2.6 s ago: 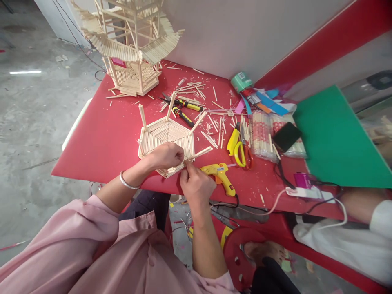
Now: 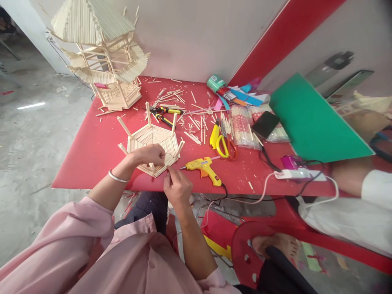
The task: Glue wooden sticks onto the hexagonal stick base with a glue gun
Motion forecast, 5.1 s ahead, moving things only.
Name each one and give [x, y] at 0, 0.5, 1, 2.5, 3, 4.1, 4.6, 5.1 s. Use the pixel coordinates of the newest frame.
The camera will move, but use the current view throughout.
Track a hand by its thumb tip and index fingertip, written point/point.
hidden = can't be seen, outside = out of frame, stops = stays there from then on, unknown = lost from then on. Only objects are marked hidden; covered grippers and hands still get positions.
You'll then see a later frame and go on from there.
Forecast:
left hand: [159, 164]/[159, 165] [162, 163]/[157, 165] [166, 160]/[160, 164] [165, 161]/[161, 166] [164, 161]/[160, 164] stops
right hand: [172, 174]/[167, 166] [171, 174]/[166, 167] [171, 174]/[166, 166] [171, 174]/[166, 166] [171, 174]/[166, 166] [175, 172]/[171, 161] stops

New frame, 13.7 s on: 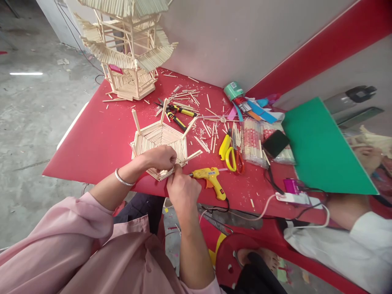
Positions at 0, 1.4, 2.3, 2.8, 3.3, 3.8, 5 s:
short wooden stick piece: hidden hidden hidden [200, 122] [196, 120] [194, 132] [183, 142]
left hand: [168, 165]/[169, 168] [171, 160]/[173, 163] [177, 139]/[176, 146] [177, 141]/[175, 147] [176, 141]/[176, 146] [186, 136]/[182, 148] [184, 140]/[180, 147]
right hand: [175, 173]/[177, 168] [214, 187]/[213, 177] [213, 139]/[210, 140] [201, 125]/[198, 125] [199, 122]/[194, 123] [197, 134]/[196, 133] [184, 144]/[183, 142]

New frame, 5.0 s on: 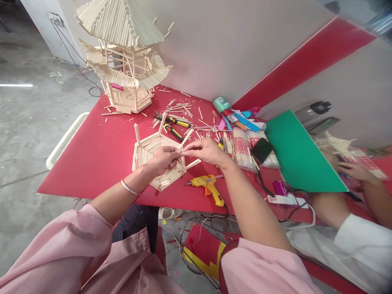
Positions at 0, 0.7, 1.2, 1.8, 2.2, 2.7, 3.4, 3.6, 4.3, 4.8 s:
short wooden stick piece: [182, 152] [174, 136] [149, 144] [144, 145] [145, 145] hidden hidden hidden hidden hidden
left hand: [182, 150]/[180, 157] [171, 175]/[177, 165] [132, 147]/[136, 136] [139, 150]/[142, 148] stops
right hand: [183, 154]/[182, 152] [172, 134]/[176, 141] [147, 148]/[149, 151] [150, 148]/[148, 151] [147, 146]/[147, 150] [152, 145]/[147, 144] [150, 145]/[148, 149] [152, 144]/[147, 148] [152, 145]/[146, 142] [153, 149]/[143, 148]

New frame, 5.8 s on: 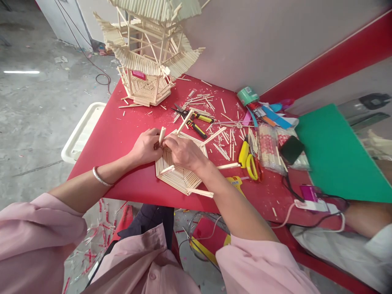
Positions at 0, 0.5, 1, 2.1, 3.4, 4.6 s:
left hand: [161, 146]/[162, 149] [161, 146]/[162, 148] [162, 146]/[162, 146] [162, 146]/[162, 147] [161, 146]/[166, 145] [157, 130]/[151, 131]
right hand: [172, 147]/[163, 147] [171, 146]/[163, 147] [171, 146]/[162, 146] [173, 145]/[165, 146] [181, 140]/[179, 133] [206, 192]/[202, 193]

